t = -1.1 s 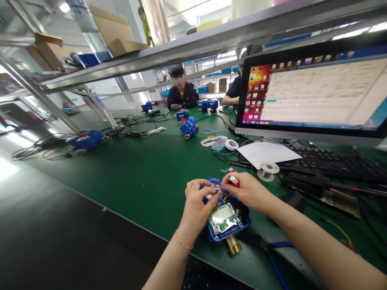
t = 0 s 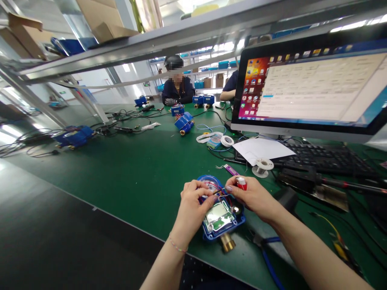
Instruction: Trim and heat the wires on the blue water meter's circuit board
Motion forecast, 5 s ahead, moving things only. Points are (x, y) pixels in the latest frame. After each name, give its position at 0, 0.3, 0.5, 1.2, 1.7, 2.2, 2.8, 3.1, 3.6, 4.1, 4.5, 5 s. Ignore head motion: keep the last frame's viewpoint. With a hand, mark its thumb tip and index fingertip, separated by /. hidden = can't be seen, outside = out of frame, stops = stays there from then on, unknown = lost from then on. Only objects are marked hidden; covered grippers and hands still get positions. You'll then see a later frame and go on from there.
blue water meter with open circuit board: (218, 210) (222, 209) (233, 212) (237, 210) (236, 211) (234, 207) (231, 205) (229, 199) stops
red lighter: (241, 184) (252, 193) (264, 205) (270, 215) (273, 214) (270, 211) (264, 227) (262, 230) (259, 223) stops
left hand: (215, 197)/(215, 198) (221, 194)/(222, 196) (232, 195)/(234, 196) (233, 200)/(232, 188) (233, 203)/(233, 191) (236, 208)/(235, 199) (234, 211)/(238, 200) stops
right hand: (225, 186)/(228, 190) (234, 192)/(234, 193) (251, 194)/(247, 190) (257, 204)/(258, 218) (263, 190)/(273, 221) (260, 189)/(273, 219) (256, 206)/(262, 236) (256, 210)/(260, 234) (253, 207)/(255, 225) stops

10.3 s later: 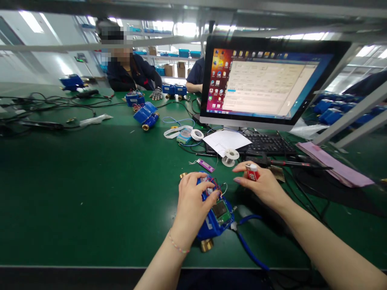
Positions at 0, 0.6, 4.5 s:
blue water meter with open circuit board: (213, 210) (217, 210) (147, 116)
red lighter: (253, 172) (226, 179) (230, 204)
right hand: (233, 180)/(236, 177) (224, 186)/(223, 188) outside

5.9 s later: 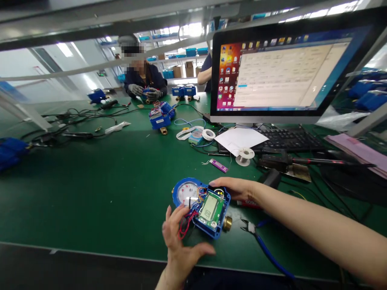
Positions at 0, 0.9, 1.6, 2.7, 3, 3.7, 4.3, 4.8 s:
blue water meter with open circuit board: (202, 205) (144, 227) (215, 204) (218, 227) (209, 222) (199, 216) (200, 220) (201, 224)
left hand: (212, 242)/(166, 225) (227, 214)/(232, 215) (218, 237)/(187, 212) unknown
right hand: (209, 185)/(207, 190) outside/(169, 216) (217, 183)/(214, 188) (281, 289)/(239, 243) unknown

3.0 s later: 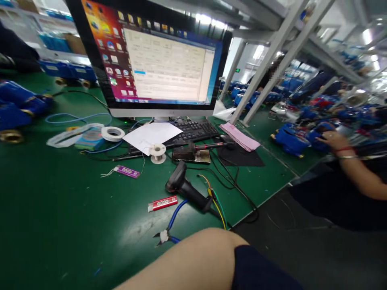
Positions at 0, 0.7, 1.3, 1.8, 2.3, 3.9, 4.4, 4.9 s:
blue water meter with open circuit board: hidden outside outside outside outside hidden hidden (61, 251)

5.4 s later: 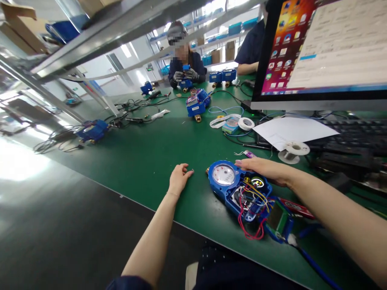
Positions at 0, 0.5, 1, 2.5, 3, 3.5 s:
left hand: (192, 172)/(189, 168) (198, 168)/(195, 158) (192, 200)/(196, 188) unknown
right hand: (234, 161)/(231, 168) (289, 199)/(280, 189) (280, 238)/(290, 205) unknown

